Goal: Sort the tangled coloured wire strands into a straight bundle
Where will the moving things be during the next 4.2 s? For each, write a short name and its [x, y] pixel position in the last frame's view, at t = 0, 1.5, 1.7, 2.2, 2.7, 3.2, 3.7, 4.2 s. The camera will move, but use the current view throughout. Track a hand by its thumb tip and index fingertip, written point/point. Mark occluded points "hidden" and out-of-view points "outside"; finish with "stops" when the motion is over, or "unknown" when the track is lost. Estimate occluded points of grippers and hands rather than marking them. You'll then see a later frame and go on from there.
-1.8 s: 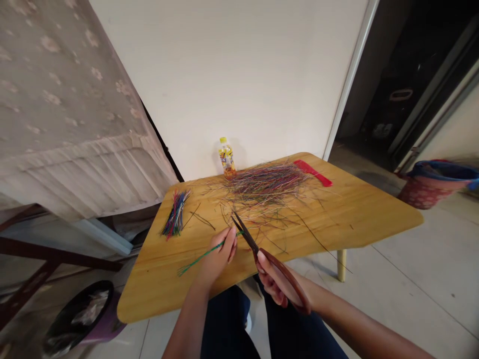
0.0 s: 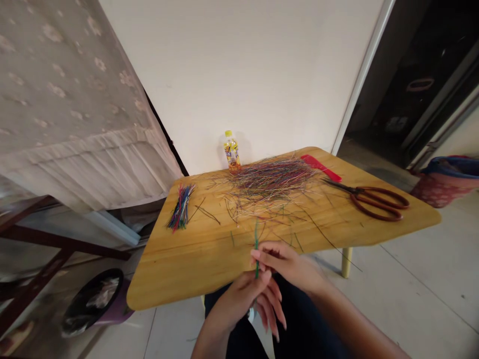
small bunch of green wires: [257, 254] [271, 249] [271, 250] [274, 246] [275, 250] [277, 259] [277, 264] hidden
left hand: [270, 273]/[276, 298] [263, 270]/[276, 276] [263, 270]/[277, 279] [264, 267]/[276, 275] [265, 273]/[276, 283] [264, 280]/[277, 290] [262, 286]/[274, 299] unknown
right hand: [254, 252]/[254, 270] [269, 254]/[266, 263] [267, 258]/[272, 268] [269, 251]/[269, 260] [270, 249]/[270, 266] [279, 246]/[274, 267] [288, 239]/[281, 258] [320, 256]/[316, 277]

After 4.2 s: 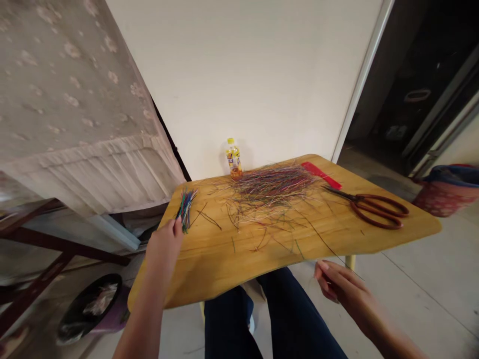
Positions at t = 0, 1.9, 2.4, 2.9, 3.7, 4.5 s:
right hand: [320, 263]/[317, 284] [229, 214]/[230, 220] unknown

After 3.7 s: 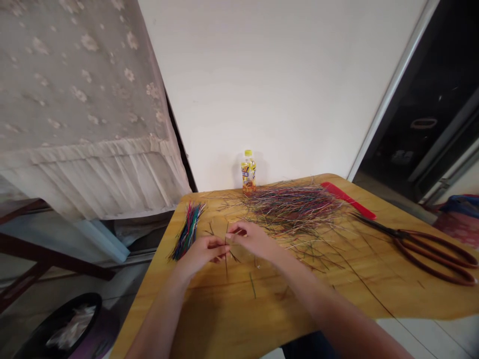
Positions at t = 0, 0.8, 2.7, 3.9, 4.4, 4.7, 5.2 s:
long thin brown wire: hidden hidden hidden hidden [287, 192] [287, 188] [291, 165]
left hand: [233, 247]/[228, 254] [222, 241]/[216, 231] unknown
right hand: [230, 234]/[229, 235] [251, 194]/[247, 196] [296, 220]/[287, 204] [287, 197]/[287, 201] [288, 193]/[286, 197] [288, 189]/[285, 190] [291, 168]/[292, 168]

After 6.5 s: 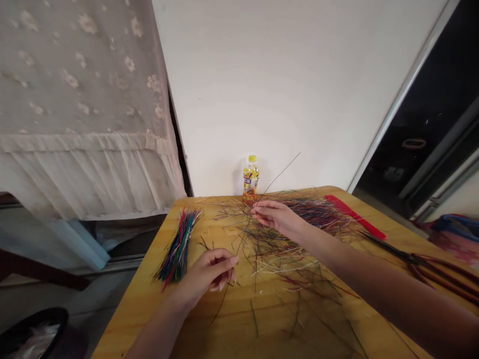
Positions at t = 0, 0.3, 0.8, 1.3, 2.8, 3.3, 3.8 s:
long thin brown wire: [256, 206] [279, 196] hidden hidden hidden hidden hidden
left hand: [241, 259]/[232, 269] [238, 254]/[231, 263] [234, 251]/[227, 253] [220, 255]/[212, 245] [208, 239]/[202, 232] [193, 232]/[193, 230] [196, 234]/[196, 233]
right hand: [256, 211]/[255, 207] [285, 194]/[284, 193] [292, 255]/[291, 253] [283, 283]/[281, 280] [247, 297]/[252, 304] unknown

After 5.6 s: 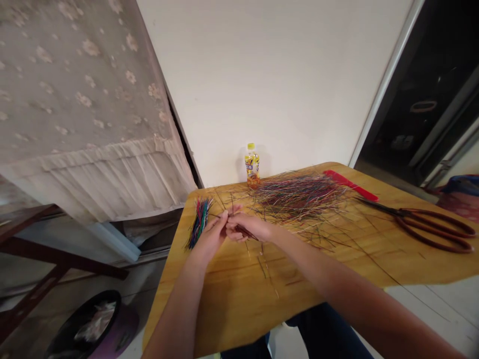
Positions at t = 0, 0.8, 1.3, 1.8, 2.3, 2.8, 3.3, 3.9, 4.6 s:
small bunch of brown wires: [232, 220] [226, 228] [216, 225] [183, 220] [238, 224] [205, 221] [207, 225] [232, 225] [233, 227]
left hand: [229, 213]/[240, 209] [217, 206]/[221, 218] [201, 207]/[204, 212] [178, 206]/[181, 212] [246, 235]/[246, 225] [197, 200]/[202, 219] [188, 203]/[188, 219] [232, 212]/[240, 213] [231, 212]/[239, 223]
right hand: [226, 222]/[238, 228] [228, 227]/[226, 242] [233, 235]/[246, 241] [286, 245]/[304, 253] [253, 221]/[269, 230] [234, 213]/[235, 222] [226, 251]/[223, 262] [231, 221]/[235, 239] [229, 239]/[236, 251]

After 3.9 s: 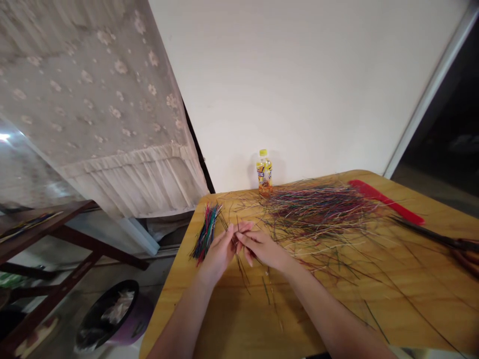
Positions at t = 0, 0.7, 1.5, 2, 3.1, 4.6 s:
left hand: [236, 225]/[245, 226] [235, 226]/[243, 238] [240, 231]/[239, 247] [244, 237]/[244, 248] [246, 232]/[238, 251] [253, 242]/[254, 234]
right hand: [235, 234]/[239, 254] [229, 256]/[238, 268] [233, 254]/[237, 255] [240, 250]/[242, 251] [235, 258]/[239, 261] [244, 247]/[235, 248]

